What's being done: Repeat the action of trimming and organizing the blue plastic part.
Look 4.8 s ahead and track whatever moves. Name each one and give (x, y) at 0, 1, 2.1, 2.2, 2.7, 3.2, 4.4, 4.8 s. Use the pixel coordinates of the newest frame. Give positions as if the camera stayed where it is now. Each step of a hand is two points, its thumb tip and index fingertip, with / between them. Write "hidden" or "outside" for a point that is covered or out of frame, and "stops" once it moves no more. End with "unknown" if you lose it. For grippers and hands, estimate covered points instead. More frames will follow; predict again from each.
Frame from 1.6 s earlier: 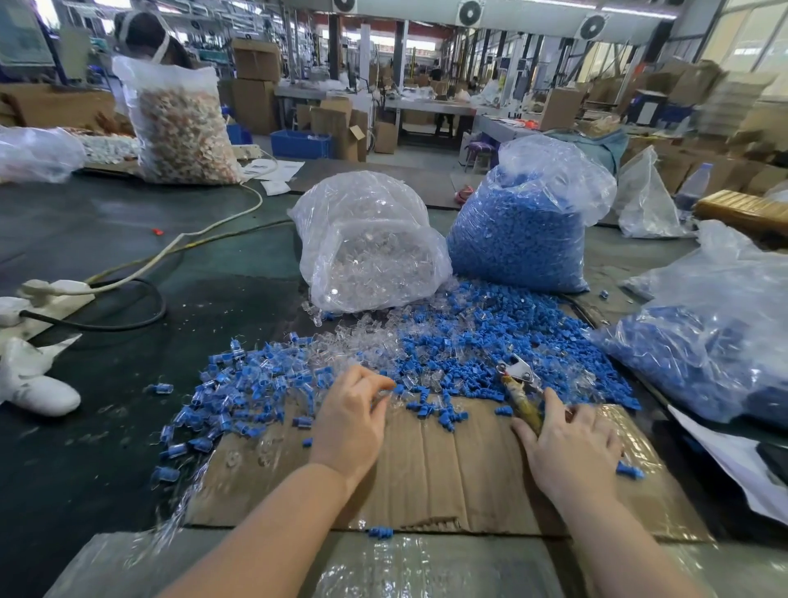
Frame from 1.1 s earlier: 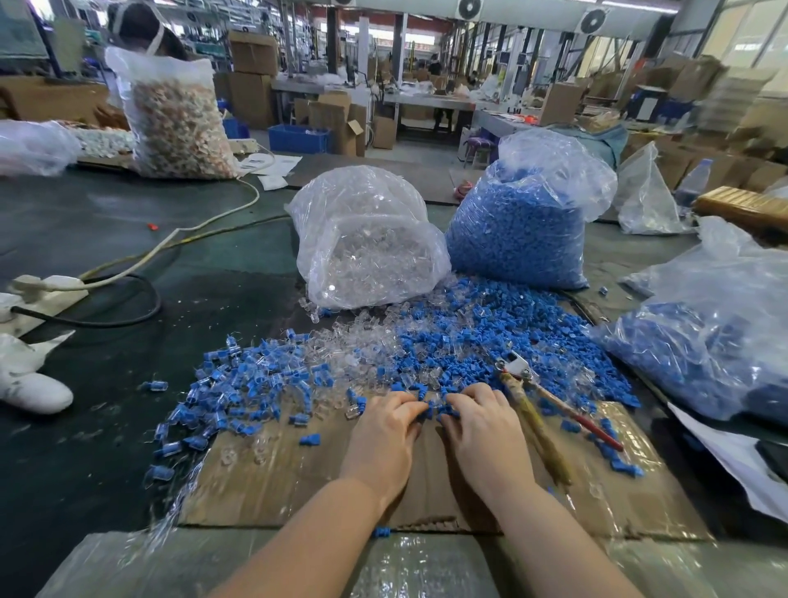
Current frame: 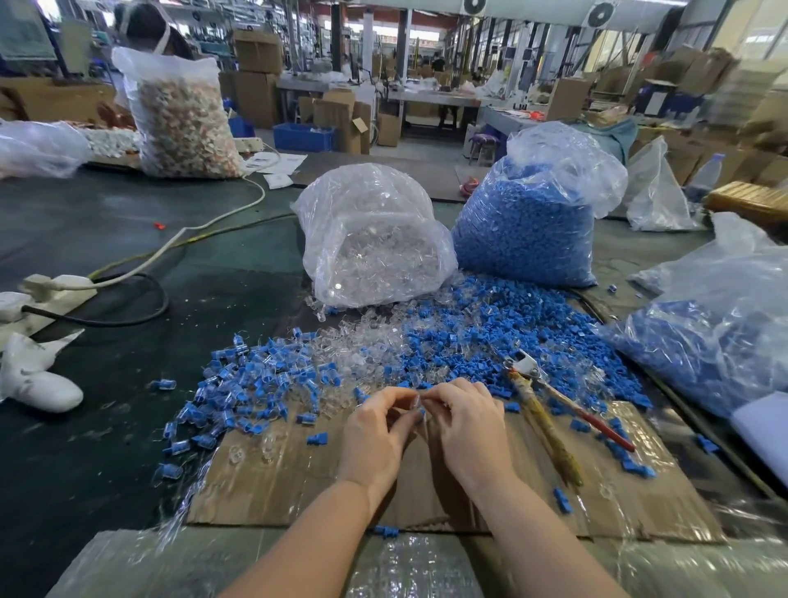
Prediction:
small blue plastic part: hidden hidden hidden hidden (432, 411) (430, 415) (422, 404) (422, 395)
left hand: (418, 408)/(423, 392) (419, 420)/(424, 411) (431, 419)/(427, 407) (430, 420)/(427, 403) (419, 414)/(423, 405) (423, 419)/(427, 412) (420, 408)/(421, 402) (420, 397)/(420, 393)
right hand: (426, 393)/(420, 394) (440, 432)/(437, 425) (442, 419)/(439, 420) (441, 418)/(438, 420) (437, 415)/(440, 423) (430, 427)/(442, 436) (495, 398)/(520, 374) (524, 404)/(570, 387)

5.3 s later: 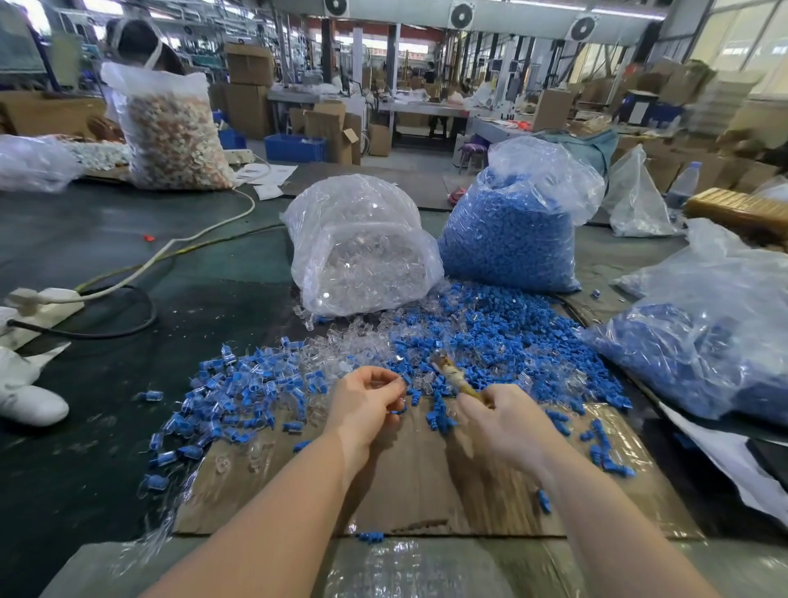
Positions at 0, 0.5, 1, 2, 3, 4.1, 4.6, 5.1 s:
pliers with yellow and red handles: (468, 392) (432, 421) (431, 419) (429, 418) (462, 396) (517, 408) (528, 415) (528, 415)
small blue plastic part: (404, 381) (386, 380) (385, 378) (383, 376) hidden hidden hidden hidden
left hand: (401, 385)/(401, 381) (378, 384)/(380, 382) (378, 382)/(380, 380) (376, 378)/(378, 373) (344, 365)/(350, 361) (405, 406)/(412, 381) (408, 413)/(409, 399) (409, 416)/(413, 409)
right hand: (454, 392)/(473, 418) (426, 440)/(429, 440) (444, 462)/(431, 441) (447, 466)/(427, 447) (456, 444)/(448, 412) (497, 412)/(534, 381) (456, 403)/(452, 398) (444, 405)/(447, 403)

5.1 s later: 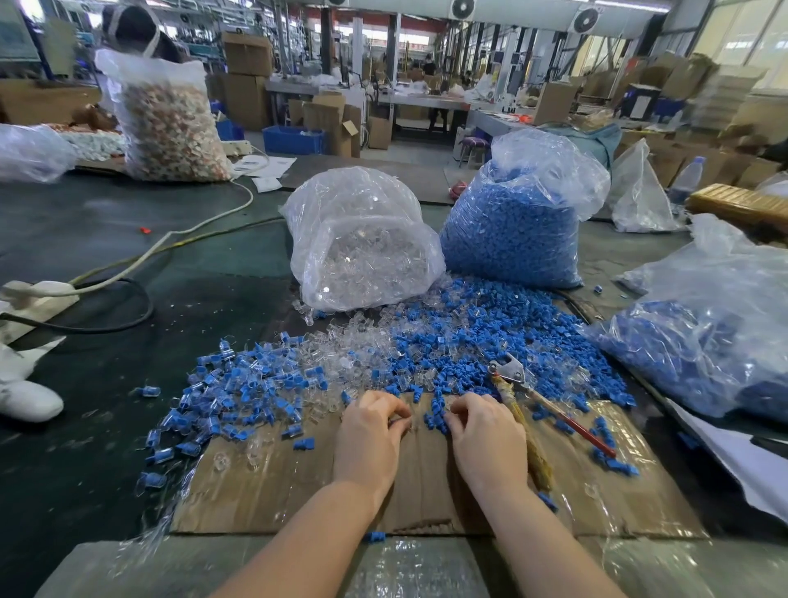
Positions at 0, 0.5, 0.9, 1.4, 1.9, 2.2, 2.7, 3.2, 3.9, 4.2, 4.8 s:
pliers with yellow and red handles: (532, 412) (532, 412) (532, 412) (532, 412) (532, 412) (532, 412) (532, 412) (532, 412) (478, 383) (444, 409) (432, 414)
small blue plastic part: hidden (420, 420) (418, 420) (412, 422) (412, 423) (411, 423) (412, 424) (408, 415) (402, 378) (394, 368) (386, 369)
left hand: (411, 413)/(414, 406) (410, 415)/(412, 402) (401, 415)/(406, 396) (397, 412)/(411, 404) (406, 422)/(419, 415) (399, 416)/(415, 397) (404, 417)/(419, 413) (402, 413)/(410, 405) (396, 378)/(400, 371) (387, 372)/(393, 365) (377, 372)/(382, 364)
right hand: (446, 402)/(448, 400) (435, 407)/(435, 400) (425, 414)/(428, 424) (417, 417)/(423, 427) (414, 424)/(425, 437) (413, 434)/(415, 419) (410, 431)/(411, 419) (485, 399)/(511, 375) (472, 380)/(482, 405) (435, 443)/(431, 439) (450, 467)/(429, 441)

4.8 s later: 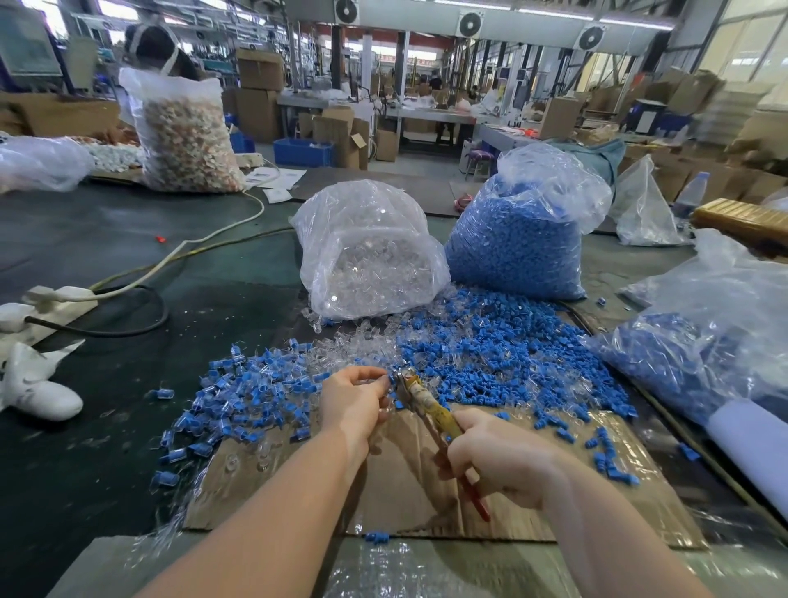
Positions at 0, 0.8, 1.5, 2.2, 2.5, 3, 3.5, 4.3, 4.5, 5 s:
pliers with yellow and red handles: (436, 419) (433, 421) (481, 399) (539, 409) (553, 415) stops
small blue plastic part: hidden hidden hidden hidden hidden hidden hidden (449, 442) (450, 443) (426, 422)
left hand: (383, 378)/(388, 371) (382, 383)/(386, 374) (345, 366)/(352, 358) (347, 385)/(350, 370) (402, 402)/(406, 391) (449, 425)/(447, 405) (432, 419)/(443, 390) (418, 411)/(424, 409) (415, 412)/(420, 404) (412, 421)/(419, 413)
right hand: (453, 472)/(433, 446) (443, 465)/(432, 444) (475, 437)/(477, 403) (528, 416)/(566, 387) (510, 406)/(512, 375) (461, 407)/(451, 391) (436, 401)/(434, 401) (450, 417)/(446, 411) (447, 419)/(444, 421) (433, 421)/(429, 419)

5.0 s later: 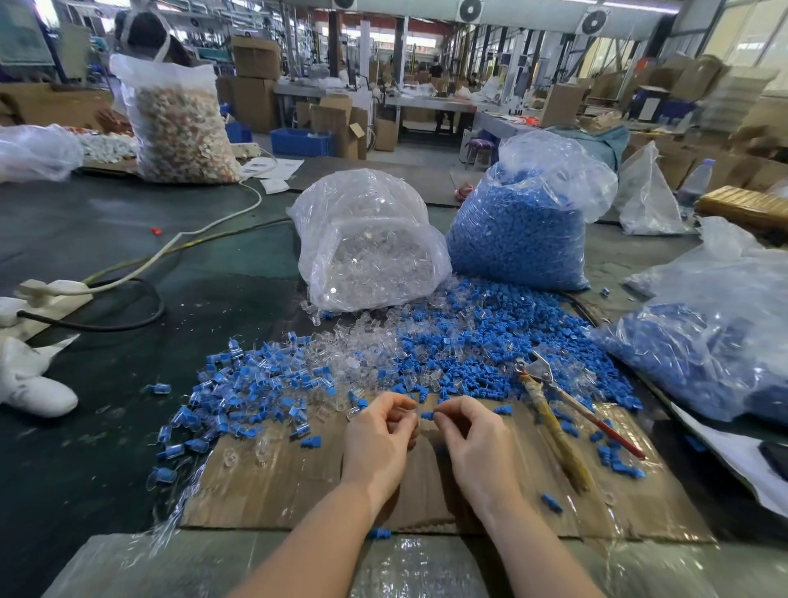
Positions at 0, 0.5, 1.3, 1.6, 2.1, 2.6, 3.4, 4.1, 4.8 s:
pliers with yellow and red handles: (559, 411) (559, 411) (559, 411) (559, 411) (536, 398) (450, 409) (440, 406) (437, 408) (537, 408)
small blue plastic part: (427, 415) (423, 417) (420, 414) (419, 413) (417, 408) (403, 363) (396, 361) (396, 363) hidden
left hand: (413, 415)/(420, 407) (417, 419)/(424, 411) (414, 414)/(422, 407) (413, 411)/(421, 404) (411, 409)/(419, 401) (396, 373)/(401, 362) (386, 366)/(391, 355) (388, 368)/(393, 358) (315, 367)/(316, 352)
right hand: (434, 415)/(430, 413) (421, 418)/(421, 417) (467, 399)/(472, 378) (531, 406)/(580, 384) (530, 402)/(560, 386) (438, 405)/(436, 430) (452, 454)/(432, 438) (438, 447)/(428, 433) (519, 417)/(557, 381)

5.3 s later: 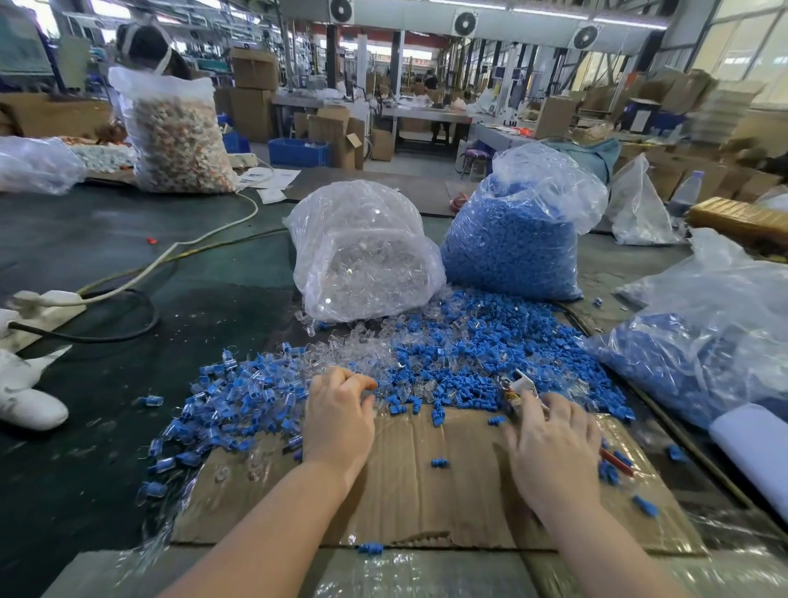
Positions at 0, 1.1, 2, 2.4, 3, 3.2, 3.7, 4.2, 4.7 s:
left hand: (373, 387)/(372, 373) (380, 387)/(384, 367) (403, 420)/(410, 386) (410, 399)/(420, 396) (395, 423)/(405, 413) (397, 429)/(401, 425) (396, 434)/(404, 435) (390, 429)/(400, 422) (396, 433)/(405, 426)
right hand: (502, 416)/(521, 387) (443, 410)/(425, 362) (434, 414)/(428, 413) (416, 410)/(414, 408) (448, 441)/(431, 440) (435, 431)/(433, 423) (425, 420)/(409, 405) (405, 429)/(401, 429) (405, 432)/(398, 428)

